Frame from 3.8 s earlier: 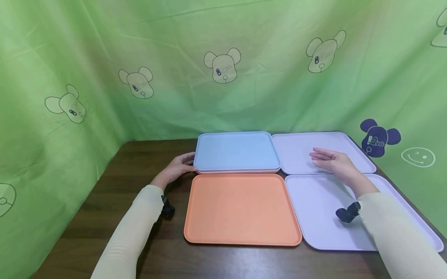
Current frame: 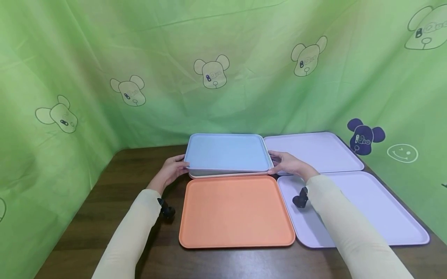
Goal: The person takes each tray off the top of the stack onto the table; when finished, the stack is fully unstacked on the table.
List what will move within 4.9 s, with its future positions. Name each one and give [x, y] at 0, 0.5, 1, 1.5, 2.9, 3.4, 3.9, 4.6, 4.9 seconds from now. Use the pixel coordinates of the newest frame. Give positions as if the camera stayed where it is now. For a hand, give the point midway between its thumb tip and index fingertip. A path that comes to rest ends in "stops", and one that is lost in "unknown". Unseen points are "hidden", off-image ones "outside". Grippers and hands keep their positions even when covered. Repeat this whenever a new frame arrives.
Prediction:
blue tray: [227, 152] [225, 151] [220, 149] [200, 145] [149, 155] [147, 160] [148, 162] [151, 162] [152, 162]
left hand: [199, 158] [198, 157] [192, 155] [172, 155] [117, 171] [115, 175] [117, 176] [123, 177] [125, 176]

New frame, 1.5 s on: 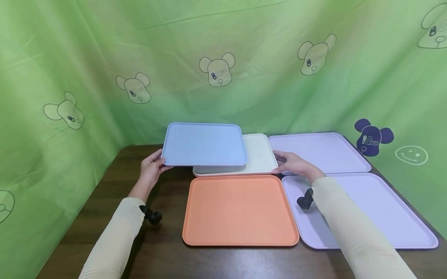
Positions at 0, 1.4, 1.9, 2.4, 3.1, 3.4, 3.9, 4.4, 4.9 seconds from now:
blue tray: [204, 143] [154, 152] [151, 157] [152, 159] [156, 159] stops
left hand: [176, 153] [122, 168] [120, 172] [122, 173] [128, 174] [130, 173] [132, 174] [132, 174] [136, 167]

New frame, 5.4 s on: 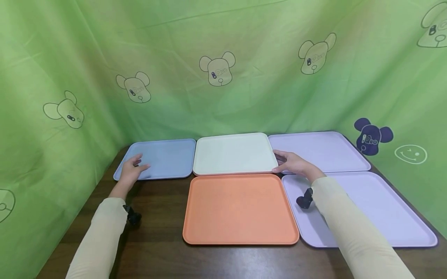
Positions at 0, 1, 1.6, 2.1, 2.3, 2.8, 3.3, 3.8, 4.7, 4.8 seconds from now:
white tray: [235, 153] [235, 153] [235, 153] [234, 154] [234, 153] [233, 153] [233, 153] [232, 152] [220, 151] [216, 151]
left hand: [157, 159] [205, 155] [209, 159] [209, 161] [209, 161] [208, 162] [206, 159] [205, 157] [193, 155] [189, 155]

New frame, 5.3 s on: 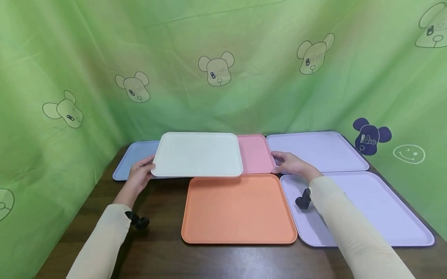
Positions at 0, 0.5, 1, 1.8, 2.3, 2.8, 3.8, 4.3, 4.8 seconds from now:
white tray: [198, 153] [180, 163] [159, 175] [139, 195] [134, 203] [135, 207] stops
left hand: [167, 159] [148, 171] [124, 183] [99, 206] [94, 213] [95, 216] [99, 220] [101, 221] unknown

